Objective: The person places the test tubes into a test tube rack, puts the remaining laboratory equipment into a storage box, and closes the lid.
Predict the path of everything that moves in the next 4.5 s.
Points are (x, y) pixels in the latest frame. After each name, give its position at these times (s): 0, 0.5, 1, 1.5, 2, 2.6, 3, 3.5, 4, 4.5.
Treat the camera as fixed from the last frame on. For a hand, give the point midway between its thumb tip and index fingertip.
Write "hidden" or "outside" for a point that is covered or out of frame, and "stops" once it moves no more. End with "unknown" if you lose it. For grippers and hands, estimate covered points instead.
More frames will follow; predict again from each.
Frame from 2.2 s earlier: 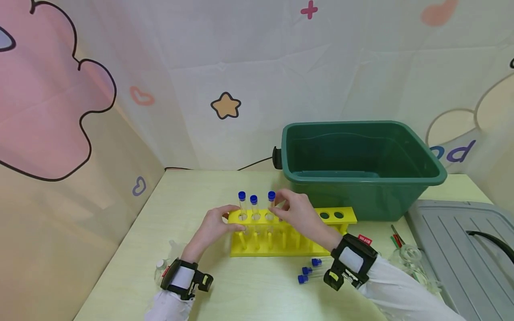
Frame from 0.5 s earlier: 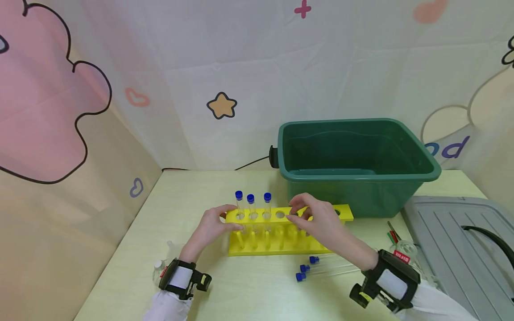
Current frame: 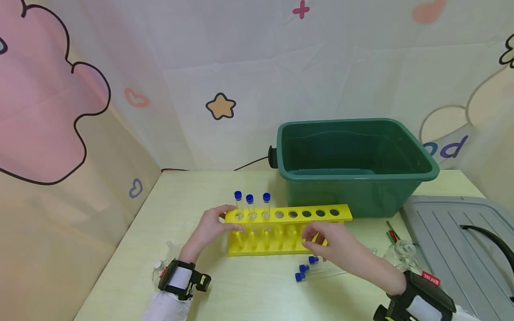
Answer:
blue-capped test tube: (323, 273) (323, 273) (322, 273) (321, 273) (322, 274) (318, 272) (313, 248) (304, 203) (286, 190) (281, 201)
right hand: (304, 238) (316, 259) (319, 267) (320, 269) (321, 268) (318, 266) (310, 244) (306, 200) (290, 188) (285, 192)

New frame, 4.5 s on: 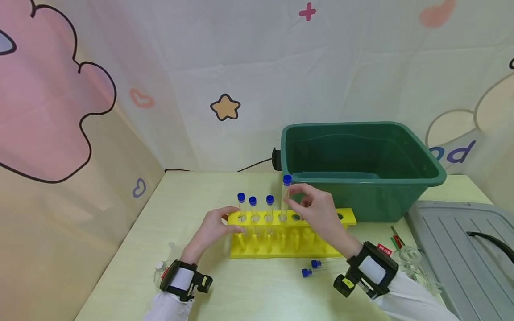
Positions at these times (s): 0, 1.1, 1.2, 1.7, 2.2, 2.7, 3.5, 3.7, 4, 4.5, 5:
blue-capped test tube: (284, 203) (283, 215) stops
blue-capped test tube: (330, 269) (330, 269) (330, 269) (330, 269) (330, 269) (330, 269) (329, 270) (329, 270) (330, 272) (330, 282) (327, 269)
right hand: (288, 195) (286, 205) (286, 205) (286, 207) (289, 207) (310, 218) (330, 266) (331, 266) (330, 267) (330, 274) (327, 266)

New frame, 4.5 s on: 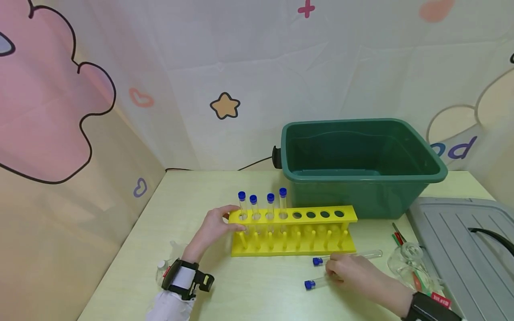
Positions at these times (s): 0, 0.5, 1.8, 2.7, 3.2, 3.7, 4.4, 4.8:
blue-capped test tube: (331, 279) (328, 266) (311, 193) (298, 203) (299, 209) (298, 213) stops
right hand: (332, 272) (328, 264) (312, 192) (300, 198) (299, 201) (299, 205) (299, 207) (310, 204)

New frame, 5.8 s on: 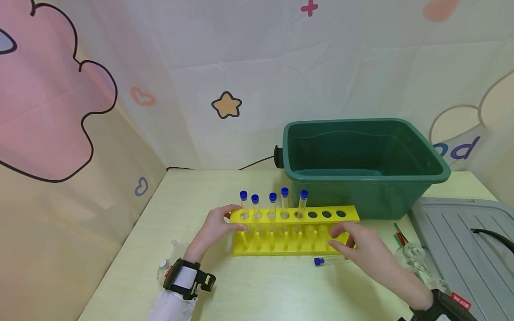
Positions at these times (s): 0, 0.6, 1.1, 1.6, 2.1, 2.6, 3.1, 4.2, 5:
blue-capped test tube: (348, 258) (349, 258) (348, 257) (350, 261) (350, 261) (347, 263) (333, 245) (323, 195) (316, 207)
right hand: (329, 236) (331, 254) (333, 256) (332, 259) (330, 258) (328, 257) (322, 239) (327, 188) (320, 196)

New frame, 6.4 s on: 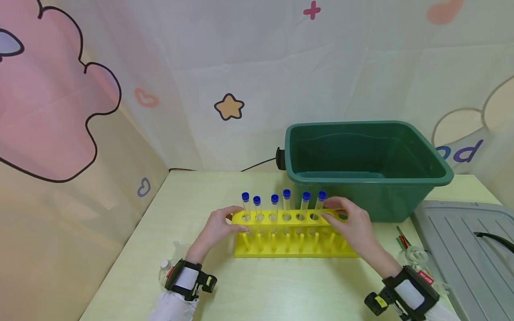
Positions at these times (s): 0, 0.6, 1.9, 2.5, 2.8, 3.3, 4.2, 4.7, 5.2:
yellow test tube rack: (296, 233) (297, 233) (289, 233) (281, 234) (271, 234) (257, 231) (226, 214) (215, 206) (205, 198)
blue-capped test tube: (273, 220) (273, 220) (265, 220) (257, 218) (248, 218) (234, 215) (205, 198) (195, 191) (185, 184)
blue-capped test tube: (287, 217) (287, 217) (277, 217) (268, 217) (259, 217) (245, 214) (215, 198) (203, 191) (194, 183)
blue-capped test tube: (301, 218) (301, 218) (292, 221) (283, 220) (274, 220) (258, 218) (225, 202) (213, 194) (203, 186)
blue-capped test tube: (316, 217) (316, 217) (306, 222) (297, 221) (288, 221) (272, 219) (237, 202) (225, 195) (214, 187)
left hand: (251, 214) (251, 214) (256, 232) (314, 238) (309, 237) (292, 231) (251, 215) (240, 206) (229, 199)
right hand: (324, 207) (343, 213) (334, 215) (326, 217) (317, 219) (307, 217) (321, 213) (342, 192) (353, 186)

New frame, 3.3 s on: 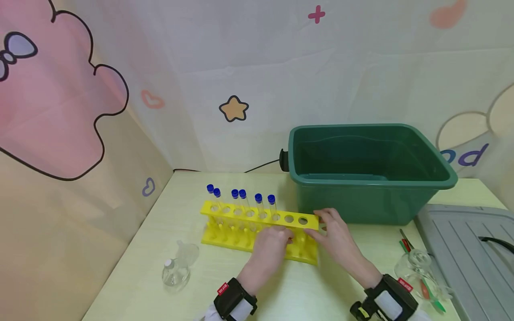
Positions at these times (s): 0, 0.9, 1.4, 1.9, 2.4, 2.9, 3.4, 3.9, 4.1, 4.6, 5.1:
yellow test tube rack: (260, 232) (230, 214) (219, 206) (209, 198) (205, 192) (202, 189) stops
green plastic storage box: (367, 173) (367, 173) (367, 173) (368, 173) (363, 173) (347, 178) (332, 184) (326, 191) (326, 191) (322, 197) (320, 205)
blue-capped test tube: (238, 215) (209, 198) (199, 191) (190, 184) (186, 177) stops
blue-capped test tube: (248, 214) (219, 198) (208, 191) (199, 183) (194, 177) stops
blue-capped test tube: (262, 218) (229, 202) (217, 195) (208, 186) (203, 180) stops
blue-capped test tube: (275, 219) (241, 203) (229, 195) (218, 187) (213, 180) (211, 177) stops
left hand: (295, 232) (254, 215) (243, 206) (233, 199) (229, 192) (230, 187) (229, 187) (231, 184) (235, 177) (247, 174) (249, 184)
right hand: (310, 219) (324, 214) (346, 193) (356, 188) (350, 187) (335, 195) (321, 204) (316, 211) (315, 213) (310, 220) (306, 230)

